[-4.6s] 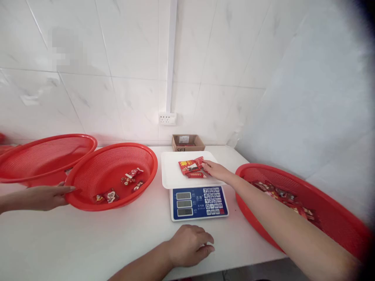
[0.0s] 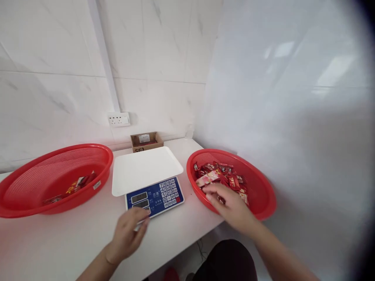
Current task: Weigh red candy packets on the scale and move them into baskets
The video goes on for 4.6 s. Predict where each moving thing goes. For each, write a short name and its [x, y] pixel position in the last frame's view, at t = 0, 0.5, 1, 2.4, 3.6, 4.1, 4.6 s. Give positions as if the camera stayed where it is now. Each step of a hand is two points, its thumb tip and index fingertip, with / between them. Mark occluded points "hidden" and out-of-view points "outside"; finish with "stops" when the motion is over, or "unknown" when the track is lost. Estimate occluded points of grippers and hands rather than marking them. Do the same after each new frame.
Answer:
bunch of small red candy packets: hidden hidden hidden hidden [157, 162] [152, 171] [149, 170]
left hand: [144, 221]/[148, 216] [165, 240]/[168, 241] [165, 239]/[168, 244] [165, 240]/[168, 244] stops
right hand: [208, 196]/[200, 192] [214, 196]/[206, 177] [214, 182]/[208, 175] unknown

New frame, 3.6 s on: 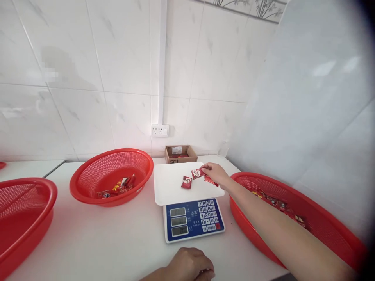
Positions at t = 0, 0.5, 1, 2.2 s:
bunch of small red candy packets: [197, 176] [191, 185] [188, 182] [193, 183]
right hand: [203, 170]/[200, 171] [196, 171]/[194, 168] [195, 184]/[188, 179] [269, 218]/[261, 208]

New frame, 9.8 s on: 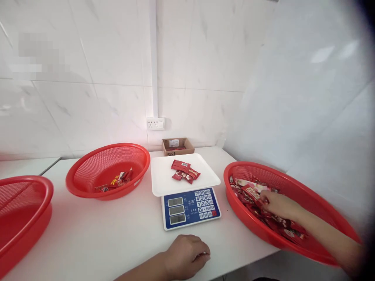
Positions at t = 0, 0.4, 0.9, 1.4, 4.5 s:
red plastic basket: [20, 217] [20, 217] [20, 217] [20, 217] [122, 167]
red candy packet with gold lettering: [265, 200] [253, 173] [207, 186] [211, 182] [206, 255]
left hand: [207, 256]/[211, 257] [208, 260]/[211, 258] [207, 260]/[210, 259] [207, 259]/[210, 258] [105, 191]/[108, 182]
right hand: [265, 206]/[265, 203] [244, 178]/[246, 176] [189, 172]/[186, 168] [202, 162]/[200, 163] [200, 233]/[198, 235]

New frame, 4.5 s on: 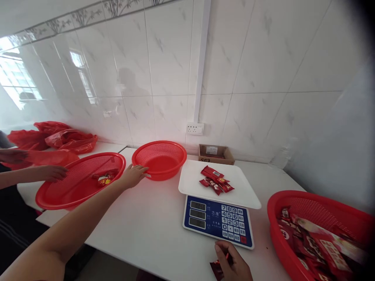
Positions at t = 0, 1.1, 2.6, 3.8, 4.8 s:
bunch of small red candy packets: [214, 186] [224, 184] [153, 168] stops
large red packet with yellow print: [212, 173] [212, 173] [218, 177] [159, 166] [161, 166]
red candy packet with gold lettering: [218, 269] [217, 269] [218, 268] [218, 262] [209, 182]
left hand: [146, 173]/[149, 168] [232, 191]/[228, 183] [223, 182]/[221, 173] [162, 167]/[159, 162] [209, 248]/[216, 251]
right hand: [216, 244]/[215, 247] [215, 244]/[214, 249] [216, 244]/[215, 249] [217, 239]/[216, 243] outside

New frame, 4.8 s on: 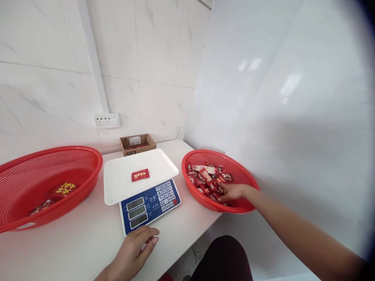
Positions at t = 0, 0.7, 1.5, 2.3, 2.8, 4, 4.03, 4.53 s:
red candy packet with white label: hidden hidden hidden [174, 162] [162, 171] [157, 169] stops
small red and white candy: hidden hidden hidden [171, 160] [153, 163] [170, 157] [174, 157] [206, 176]

